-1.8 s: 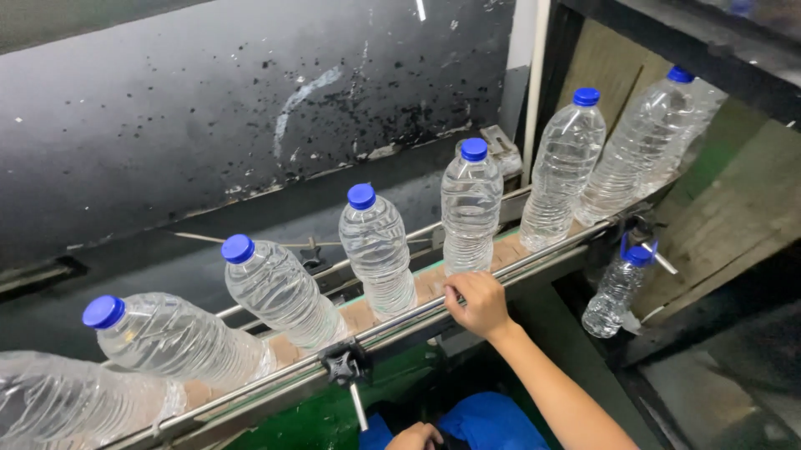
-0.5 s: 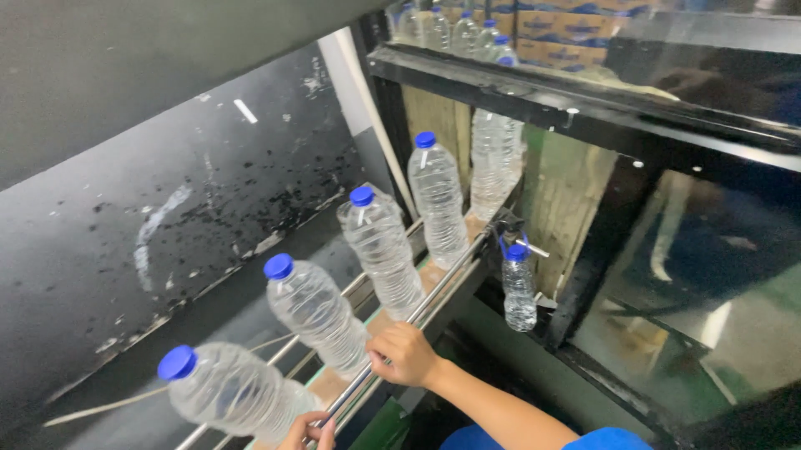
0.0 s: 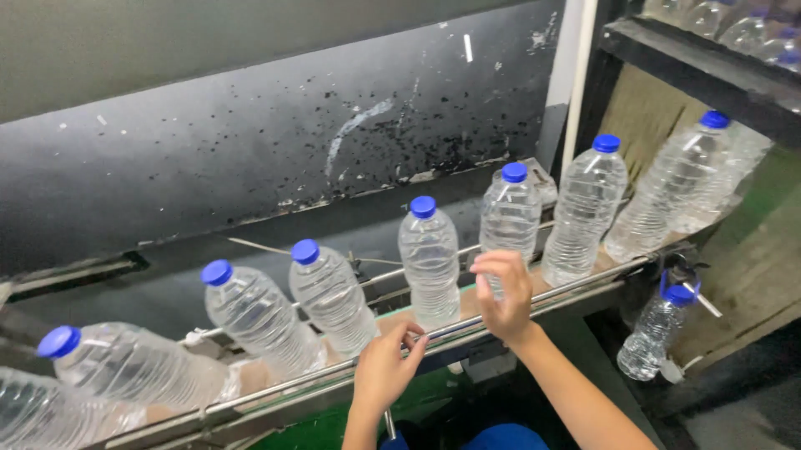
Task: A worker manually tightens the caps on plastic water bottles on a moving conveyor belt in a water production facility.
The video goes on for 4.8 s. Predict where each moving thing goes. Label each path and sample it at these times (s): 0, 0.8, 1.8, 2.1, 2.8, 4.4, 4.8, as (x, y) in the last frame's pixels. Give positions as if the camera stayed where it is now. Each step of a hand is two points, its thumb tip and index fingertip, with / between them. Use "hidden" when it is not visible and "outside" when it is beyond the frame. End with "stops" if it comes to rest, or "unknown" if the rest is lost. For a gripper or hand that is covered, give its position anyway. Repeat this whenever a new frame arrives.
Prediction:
left hand: (424, 342)/(422, 340) (429, 342)/(426, 342) (429, 346)/(428, 350) (414, 339)/(418, 336) (128, 310)/(46, 323) (222, 280)/(165, 269) (275, 264)/(279, 264)
right hand: (483, 274)/(476, 270) (497, 202)/(499, 181) (557, 235)/(556, 225) (497, 305)/(496, 307) (492, 296)/(492, 301) (489, 300)/(499, 317) (490, 301)/(498, 315)

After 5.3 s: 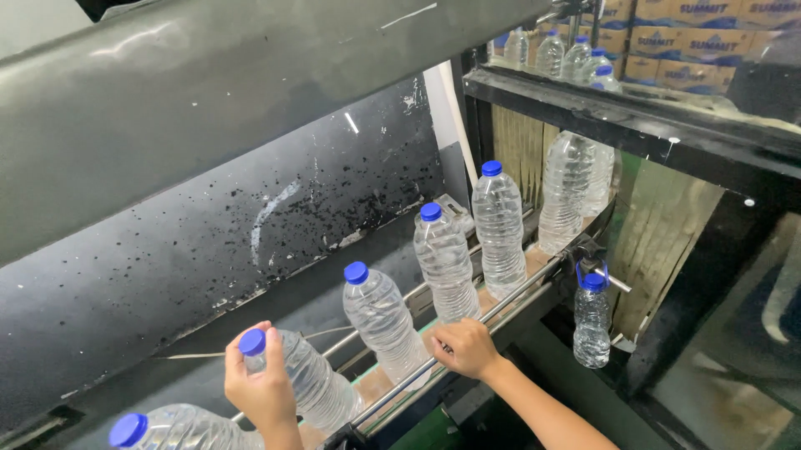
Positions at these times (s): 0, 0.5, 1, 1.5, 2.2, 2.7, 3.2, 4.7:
clear water bottle with blue cap: hidden hidden hidden outside outside outside (231, 424) (387, 306)
clear water bottle with blue cap: hidden hidden hidden hidden outside outside outside (215, 438)
left hand: (268, 333)/(265, 329) (259, 379)/(251, 363) outside (167, 433)/outside (264, 372)/(195, 375) (185, 405)/(120, 431) (216, 376)/(200, 373) (205, 390)/(195, 377)

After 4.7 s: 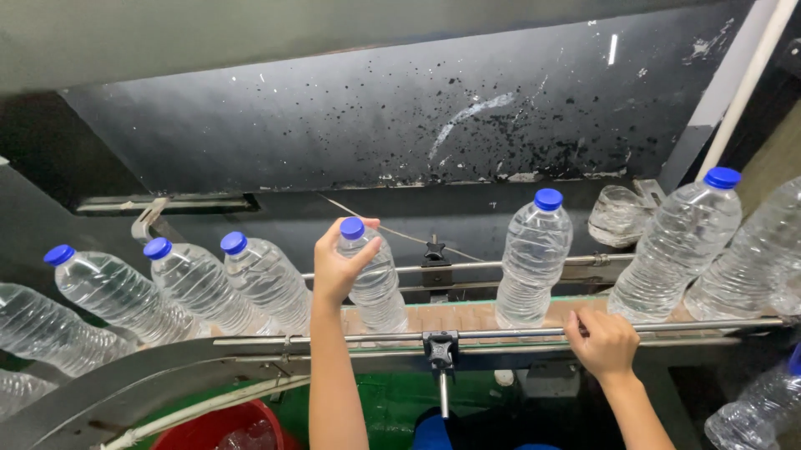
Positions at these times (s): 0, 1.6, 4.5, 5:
clear water bottle with blue cap: (373, 280) (533, 263) hidden hidden
clear water bottle with blue cap: (210, 294) (369, 285) hidden hidden
left hand: (378, 240)/(374, 226) (355, 228)/(352, 230) unknown

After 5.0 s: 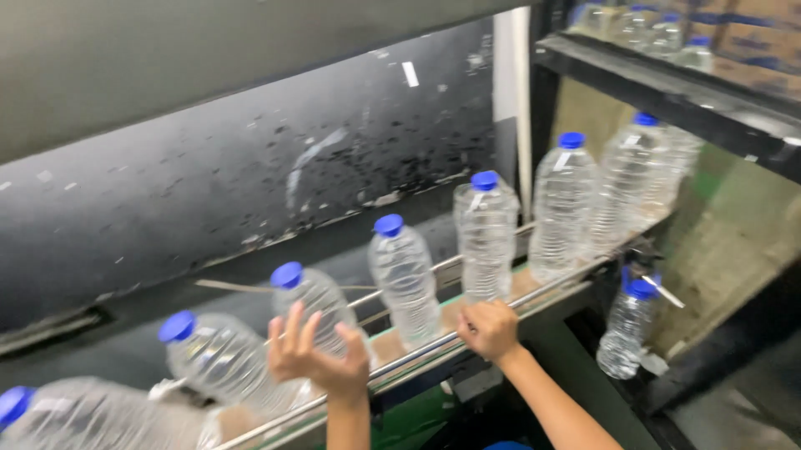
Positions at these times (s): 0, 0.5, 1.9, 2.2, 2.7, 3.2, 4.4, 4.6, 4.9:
clear water bottle with blue cap: (320, 315) (320, 315) (439, 274) (458, 267) (493, 243) (525, 215) hidden hidden hidden
clear water bottle with blue cap: hidden hidden outside outside outside (253, 388) (443, 287) (455, 278) (469, 263)
left hand: (334, 325)/(317, 319) (280, 290)/(205, 273) (429, 288)/(402, 258) (318, 324)/(321, 318) (224, 307)/(105, 313) (296, 298)/(273, 293) (405, 292)/(370, 262) (366, 304)/(356, 289) (316, 327)/(315, 321)
right hand: (460, 313)/(469, 324) (452, 306)/(456, 313) (409, 215)/(428, 207) (435, 212)/(456, 199) (484, 184)/(497, 181) (315, 262)/(322, 236) (379, 221)/(403, 224) (391, 215)/(412, 215) (421, 207)/(435, 196)

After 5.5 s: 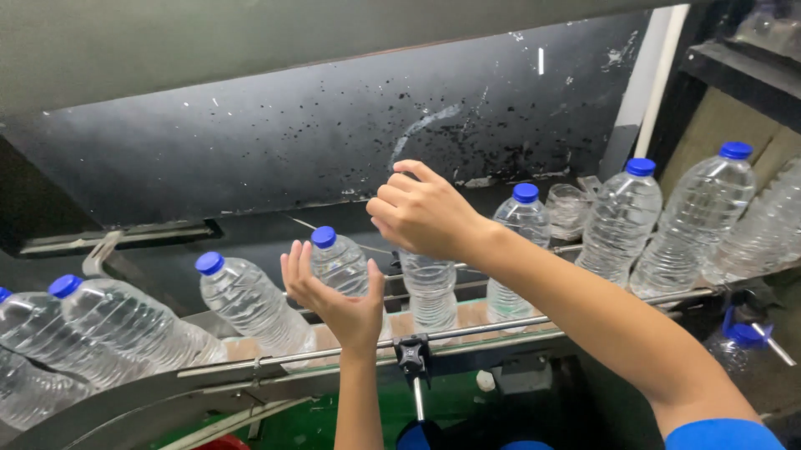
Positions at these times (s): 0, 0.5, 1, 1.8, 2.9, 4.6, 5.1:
clear water bottle with blue cap: (344, 278) (412, 280) (450, 270) (535, 242) (535, 242) hidden hidden
clear water bottle with blue cap: (257, 310) (257, 310) (257, 310) (459, 274) (575, 243) hidden hidden
left hand: (370, 260)/(309, 243) (442, 261)/(404, 232) (436, 245)/(384, 214) (472, 245)/(441, 215) (433, 283)/(429, 274) unknown
right hand: (374, 218)/(381, 211) (388, 232)/(397, 230) (431, 211)/(445, 212) (419, 224)/(427, 224) (540, 182)/(552, 191) (531, 313)/(525, 311) (521, 327)/(514, 324)

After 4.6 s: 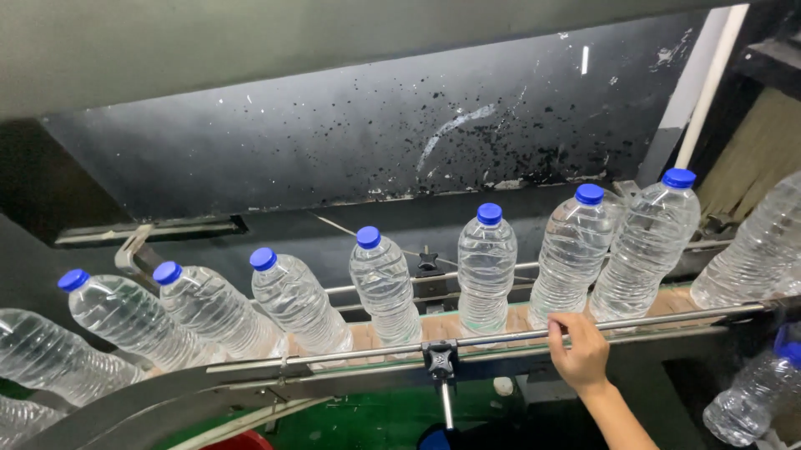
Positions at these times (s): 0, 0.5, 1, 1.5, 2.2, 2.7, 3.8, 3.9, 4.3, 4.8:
clear water bottle with blue cap: (300, 306) (300, 306) (300, 306) (450, 282) (523, 271) (560, 271) hidden hidden hidden hidden
clear water bottle with blue cap: hidden hidden hidden hidden hidden hidden (336, 301) (345, 301) (382, 290) (350, 296)
right hand: (555, 321)/(549, 319) (545, 336)/(538, 332) (544, 336)/(537, 324) (424, 220)/(422, 191) (510, 207)/(523, 210) (563, 192)/(577, 192) (535, 203)/(532, 186) (516, 214)/(532, 177) (547, 217)/(569, 177) (629, 189)/(644, 162)

